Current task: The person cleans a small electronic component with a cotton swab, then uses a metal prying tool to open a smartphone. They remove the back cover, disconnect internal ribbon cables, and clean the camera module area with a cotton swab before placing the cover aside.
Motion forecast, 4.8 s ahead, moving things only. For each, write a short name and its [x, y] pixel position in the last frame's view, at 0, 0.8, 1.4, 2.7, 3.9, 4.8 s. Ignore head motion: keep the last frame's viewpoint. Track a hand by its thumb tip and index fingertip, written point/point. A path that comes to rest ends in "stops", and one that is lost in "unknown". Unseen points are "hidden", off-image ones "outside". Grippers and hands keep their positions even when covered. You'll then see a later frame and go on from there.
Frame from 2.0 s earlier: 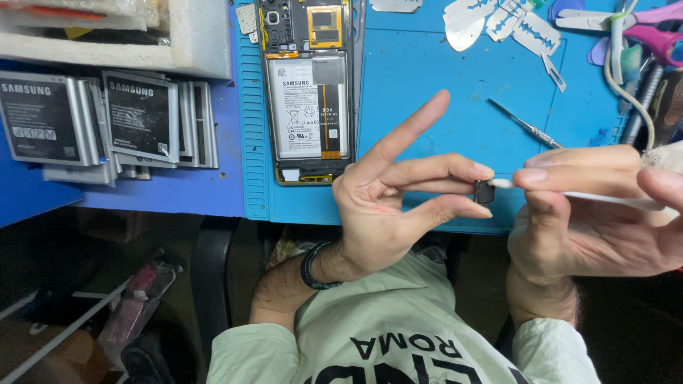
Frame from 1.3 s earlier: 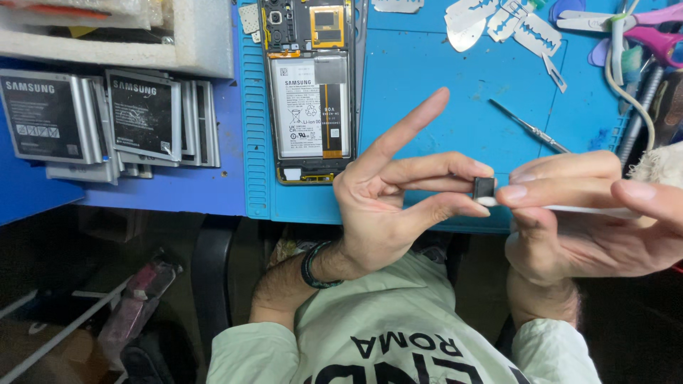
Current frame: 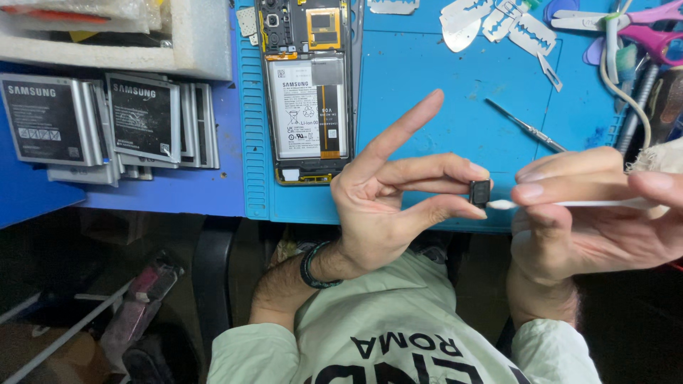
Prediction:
white cotton swab: [576, 204] [577, 194] [563, 198] [563, 196] [575, 198] [570, 199]
right hand: [555, 209]/[639, 183] [562, 193]/[651, 163] [538, 199]/[630, 178] [537, 197]/[641, 185] [549, 202]/[661, 185] [548, 198]/[652, 183]

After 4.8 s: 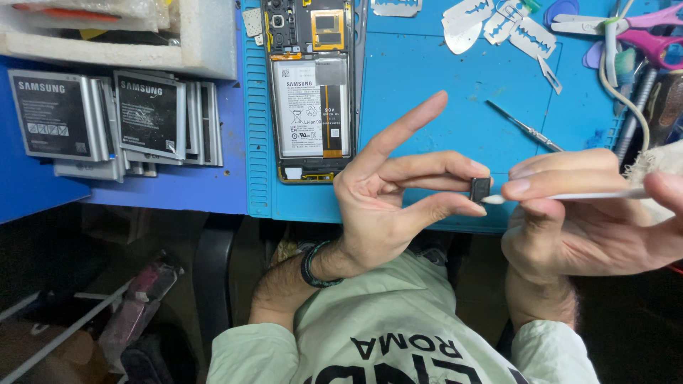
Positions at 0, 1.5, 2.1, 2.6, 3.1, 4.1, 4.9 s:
small black electronic component: [480, 189] [483, 197] [475, 186] [451, 152] hidden hidden [398, 63]
white cotton swab: [569, 196] [580, 198] [615, 177] [559, 121] [574, 84] stops
left hand: [474, 204]/[438, 101] [477, 212]/[444, 100] [471, 207]/[424, 88] [463, 176]/[445, 139] [459, 208]/[478, 182] [429, 210]/[423, 200] [415, 219]/[415, 208]
right hand: [548, 197]/[649, 182] [555, 197]/[662, 186] [600, 181]/[579, 167] [550, 118]/[570, 123] [463, 168]/[465, 136] [424, 58]/[391, 49] [511, 63]/[532, 47]

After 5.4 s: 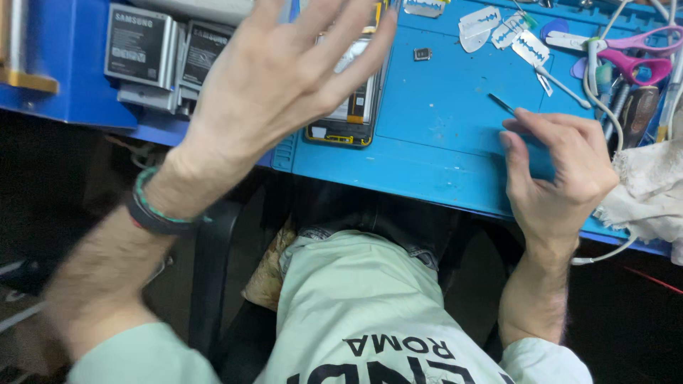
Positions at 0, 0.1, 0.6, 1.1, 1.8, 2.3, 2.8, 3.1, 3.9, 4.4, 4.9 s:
black smartphone with exposed battery: [352, 69] [352, 69] [352, 69] [342, 65] [459, 116] [511, 112] [471, 102] [488, 105] [470, 154] [455, 162] [441, 134]
left hand: [326, 36]/[382, 14] [318, 81]/[391, 73] [342, 90]/[377, 91] [340, 72]/[377, 84] [422, 129]/[521, 60] [520, 114]/outside [487, 73]/[527, 51] [510, 130]/[454, 1] [502, 160]/[519, 86] [407, 222]/[470, 123] [473, 137]/[398, 43]
right hand: [507, 122]/[517, 112] [502, 126]/[512, 115] [498, 135]/[510, 121] [502, 131]/[517, 112] [509, 139]/[496, 108] [503, 155]/[496, 173] [500, 157]/[501, 124] [498, 152]/[519, 142] [503, 231]/[491, 104] [531, 171]/[524, 153] [488, 192]/[494, 158]

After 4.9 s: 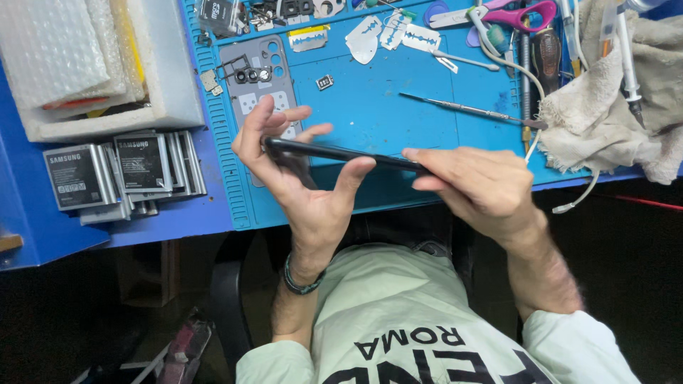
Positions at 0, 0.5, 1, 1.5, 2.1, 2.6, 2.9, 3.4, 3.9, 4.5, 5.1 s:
black smartphone with exposed battery: [347, 158] [342, 145] [341, 145] [340, 142] [338, 142] [339, 142] [339, 142] [340, 142] [340, 146] [335, 141] [327, 147]
metal prying tool: [472, 110] [479, 103] [559, 137] [543, 161] [544, 156] [545, 146] [545, 135] [541, 152] [544, 166] [527, 190] [514, 193]
left hand: [362, 158]/[264, 102] [343, 138]/[266, 118] [345, 139]/[266, 123] [344, 134]/[265, 123] [341, 135]/[263, 122] [343, 135]/[261, 121] [346, 136]/[261, 119] [348, 138]/[264, 121] [350, 142]/[265, 128] [347, 135]/[264, 118] [349, 141]/[262, 124]
right hand: [418, 189]/[413, 155] [505, 105]/[494, 91] [484, 133]/[502, 135] [451, 144]/[465, 145] [454, 145]/[472, 146] [445, 147]/[476, 139] [441, 149]/[464, 140] [445, 151]/[475, 145] [450, 157]/[473, 151] [437, 156]/[454, 156] [416, 161]/[435, 165]

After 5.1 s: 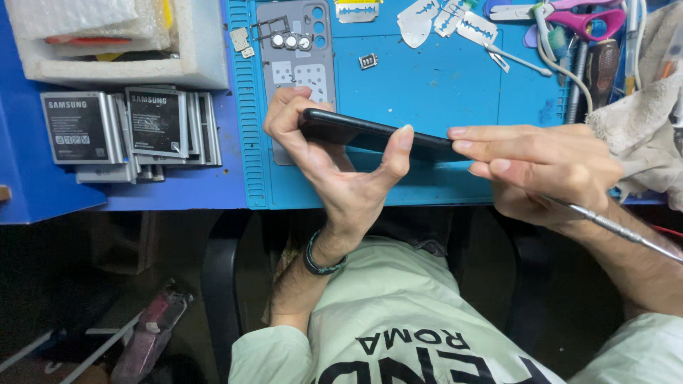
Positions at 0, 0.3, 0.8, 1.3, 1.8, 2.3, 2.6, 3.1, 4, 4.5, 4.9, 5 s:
black smartphone with exposed battery: [381, 135] [379, 138] [373, 139] [368, 143] [364, 150] [402, 152] [401, 154] [399, 158] [396, 150] [392, 147] stops
metal prying tool: [582, 211] [552, 246] [483, 264] [514, 261] [504, 277] [571, 121] [529, 143] stops
light purple plastic pick: [533, 36] [533, 36] [533, 36] [533, 36] [533, 36] [533, 36] [533, 36] [534, 66] [538, 131] [473, 160] stops
left hand: [406, 132]/[313, 100] [409, 134]/[311, 102] [410, 137]/[314, 108] [408, 142]/[323, 123] [397, 145]/[325, 130] [401, 149]/[325, 126] [401, 151]/[323, 130] [401, 156]/[321, 129] [401, 146]/[321, 123] [400, 146]/[320, 122] [409, 143]/[324, 121] [411, 145]/[321, 120]
right hand: [472, 163]/[495, 170] [457, 175]/[475, 173] [450, 173]/[437, 155] [447, 178]/[423, 155] [426, 188]/[428, 179] [570, 170]/[594, 168] [559, 146]/[595, 139] [554, 44]/[546, 24] [525, 118]/[546, 98] [476, 163]/[491, 166] [482, 168]/[483, 175] [483, 167]/[477, 171]

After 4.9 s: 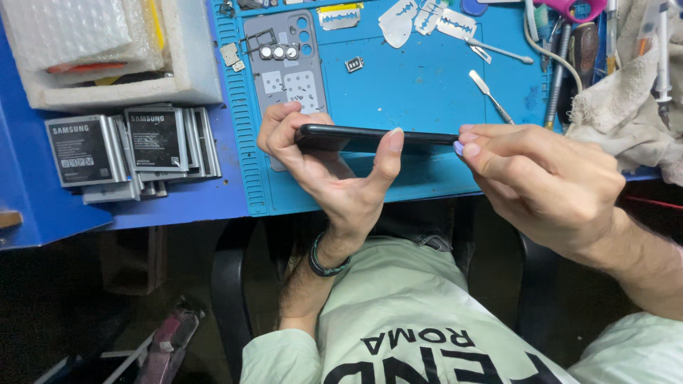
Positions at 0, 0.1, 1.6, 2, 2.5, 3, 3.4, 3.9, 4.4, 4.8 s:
black smartphone with exposed battery: [380, 140] [380, 140] [424, 173] [491, 159] [491, 145] [494, 144] [476, 147] [444, 159] [446, 173] [533, 155]
light purple plastic pick: [460, 148] [459, 150] [498, 183] [563, 167] [558, 152] [552, 152] [546, 150] [477, 175] [459, 197] [632, 170]
left hand: [398, 135]/[314, 122] [399, 137]/[311, 121] [447, 187]/[456, 144] [519, 148]/[506, 148] [515, 130]/[498, 141] [513, 129]/[504, 133] [431, 174]/[487, 132] [416, 169]/[480, 135] [426, 197]/[479, 130] [493, 159]/[502, 139]
right hand: [471, 154]/[473, 160] [472, 153]/[467, 157] [476, 176]/[525, 192] [546, 164]/[589, 186] [536, 133]/[582, 169] [567, 162]/[561, 164] [567, 163]/[559, 160] [508, 185]/[489, 176] [482, 199]/[477, 203] [607, 152]/[659, 179]

